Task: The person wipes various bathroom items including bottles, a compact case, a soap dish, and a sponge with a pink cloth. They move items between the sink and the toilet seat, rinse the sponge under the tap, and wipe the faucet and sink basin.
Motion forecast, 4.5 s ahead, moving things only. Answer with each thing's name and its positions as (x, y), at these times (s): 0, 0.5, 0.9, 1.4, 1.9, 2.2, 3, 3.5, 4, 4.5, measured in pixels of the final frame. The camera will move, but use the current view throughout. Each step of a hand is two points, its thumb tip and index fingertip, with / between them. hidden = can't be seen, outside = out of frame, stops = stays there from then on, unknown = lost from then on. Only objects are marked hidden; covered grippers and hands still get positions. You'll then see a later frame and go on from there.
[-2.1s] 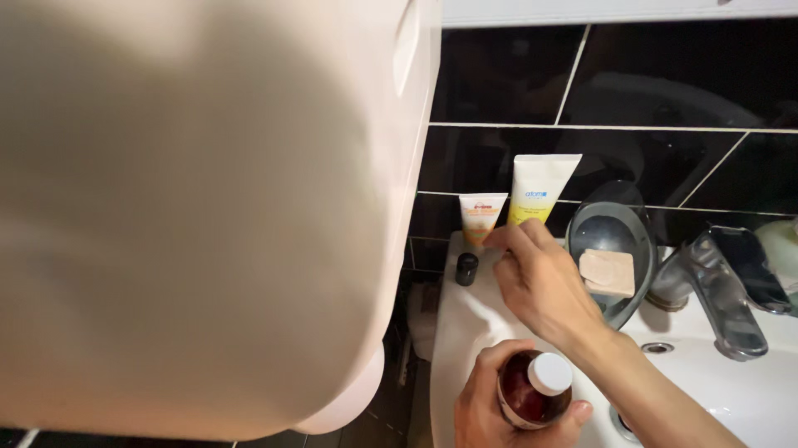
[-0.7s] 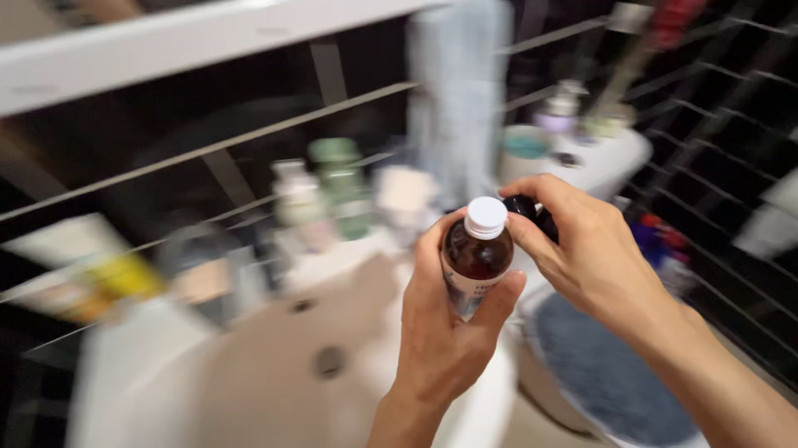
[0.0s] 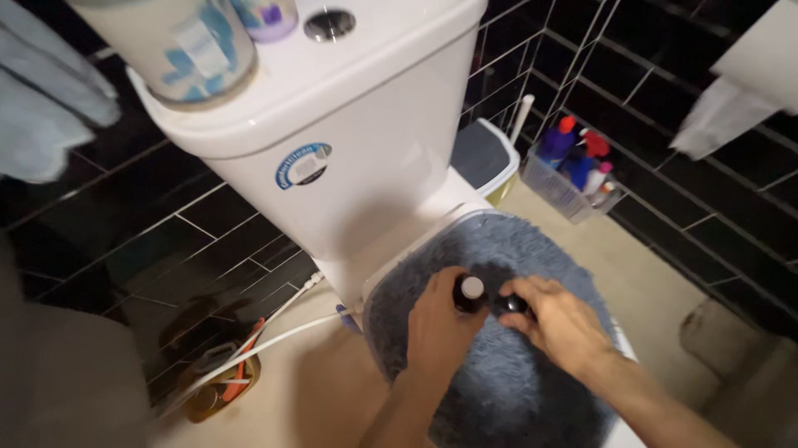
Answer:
brown bottle with white cap: (469, 294) (477, 279) (483, 286) (493, 279) (486, 301) stops
small black bottles: (511, 305) (502, 299) (504, 306) (513, 306) (474, 374) stops
left hand: (485, 305)/(465, 271) (490, 295)/(473, 263) (494, 302)/(478, 264) (501, 311)/(483, 258) (500, 339)/(467, 274) (488, 389)/(417, 302) unknown
right hand: (506, 322)/(506, 290) (496, 319)/(498, 292) (495, 319)/(500, 292) (516, 329)/(514, 282) (546, 347)/(540, 296) (489, 411)/(471, 347) unknown

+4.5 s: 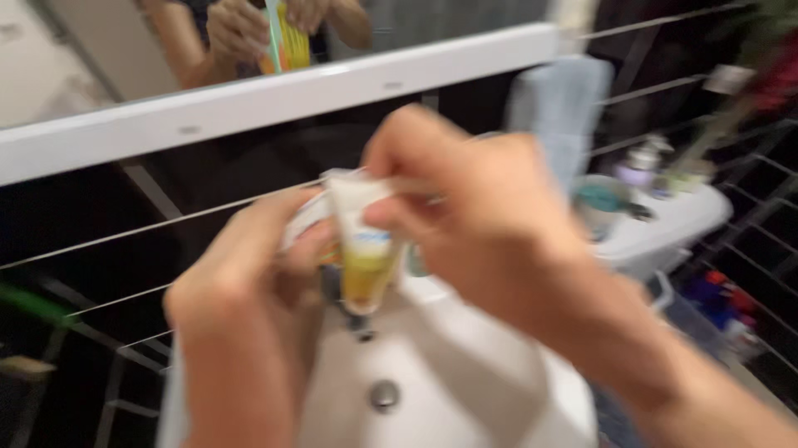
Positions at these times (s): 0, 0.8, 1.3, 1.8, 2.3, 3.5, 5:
small orange and white tube: (314, 230) (726, 374) (653, 389) (644, 404) (641, 393) hidden hidden
large yellow and white tube: (365, 243) (751, 391) (689, 407) (670, 416) (675, 414) hidden hidden
gray leaf-shaped soap dish with soap: (260, 287) (260, 287) (260, 287) (260, 287) (260, 287) (260, 287) (300, 301)
left hand: (316, 230)/(315, 198) (727, 361)/(724, 344) (646, 372)/(646, 353) (633, 356)/(620, 360) (636, 375)/(638, 357) (280, 299)/(248, 259) (267, 303)/(264, 289)
right hand: (373, 210)/(391, 171) (776, 365)/(764, 350) (692, 377)/(684, 367) (663, 373)/(654, 361) (669, 374)/(662, 361) (334, 324)/(321, 276) (332, 299)/(329, 270)

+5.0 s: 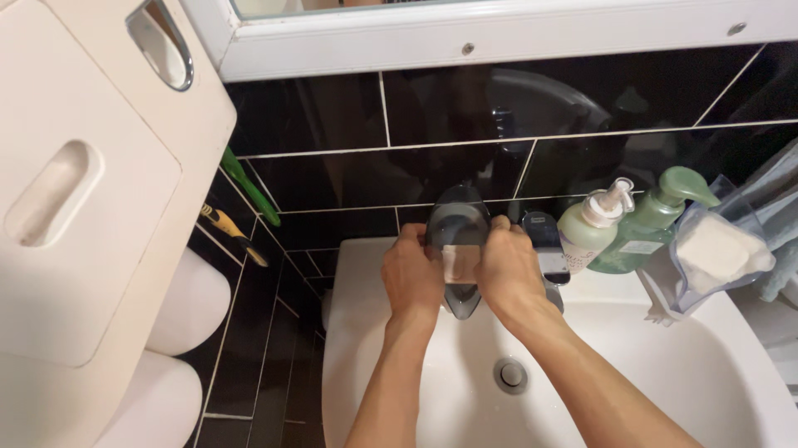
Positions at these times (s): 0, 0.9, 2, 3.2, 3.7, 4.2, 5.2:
gray leaf-shaped soap dish with soap: (459, 255) (521, 245) outside outside outside outside outside
left hand: (428, 249)/(425, 233) (476, 236)/(467, 218) outside outside outside outside outside
right hand: (495, 263)/(496, 231) (575, 216)/(546, 200) outside outside outside outside outside

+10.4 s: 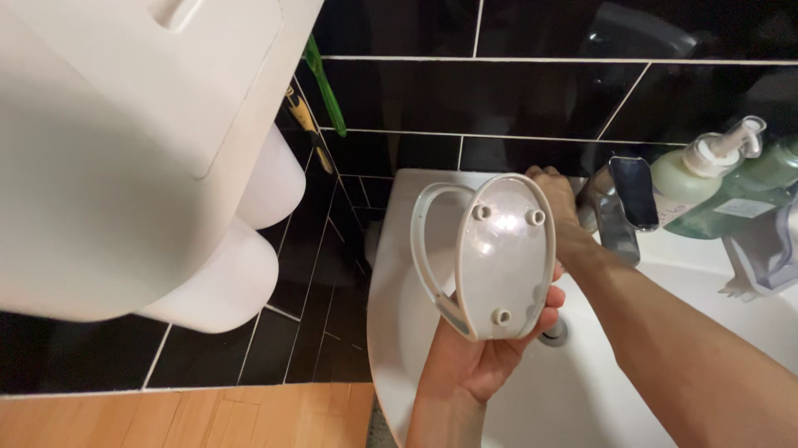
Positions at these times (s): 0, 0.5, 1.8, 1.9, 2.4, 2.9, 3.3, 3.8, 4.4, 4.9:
white ring-shaped soap dish stand: (491, 258) (484, 261) (483, 260) (486, 259) (519, 267) (533, 268) (528, 255) (719, 275) outside outside
left hand: (501, 264)/(536, 251) (490, 271)/(522, 261) (491, 271)/(521, 260) (495, 269)/(524, 259) (523, 274)/(558, 267) (535, 280)/(569, 267) (532, 268)/(560, 261) (687, 253)/(687, 247) outside outside
right hand: (523, 204)/(524, 193) (508, 200)/(505, 197) (527, 187)/(513, 189) (532, 192)/(516, 198) (526, 237)/(517, 247) (534, 251)/(525, 264) (527, 220)/(521, 233) (727, 210)/(702, 212) outside outside

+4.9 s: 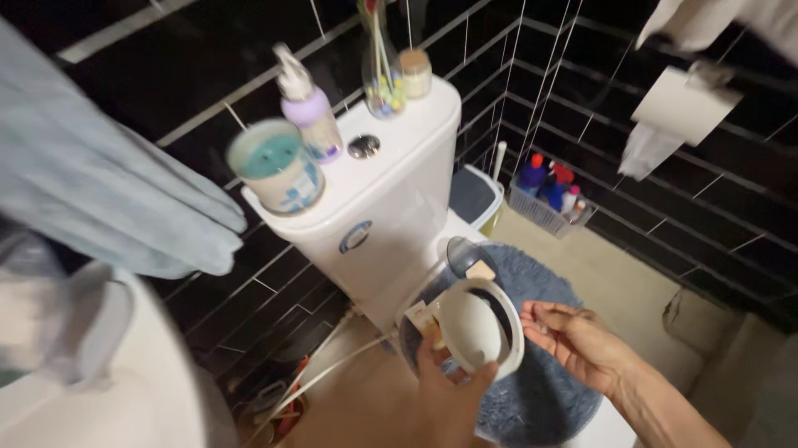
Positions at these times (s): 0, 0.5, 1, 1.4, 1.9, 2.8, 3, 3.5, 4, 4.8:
white ring-shaped soap dish stand: (476, 329) (516, 355) (549, 303) (544, 256) (536, 258) (512, 269) (512, 269) hidden hidden hidden
left hand: (489, 369)/(438, 334) (533, 394)/(499, 367) (560, 337)/(528, 312) (546, 282)/(528, 268) (537, 289)/(523, 281) (547, 313)/(550, 309) (529, 301)/(528, 314) outside outside outside
right hand: (542, 308)/(525, 310) (549, 334)/(541, 334) (581, 317)/(578, 315) (564, 298)/(563, 298) (564, 313)/(558, 309) (581, 318)/(580, 309) (536, 317)/(527, 298) (121, 355)/(124, 345) outside outside

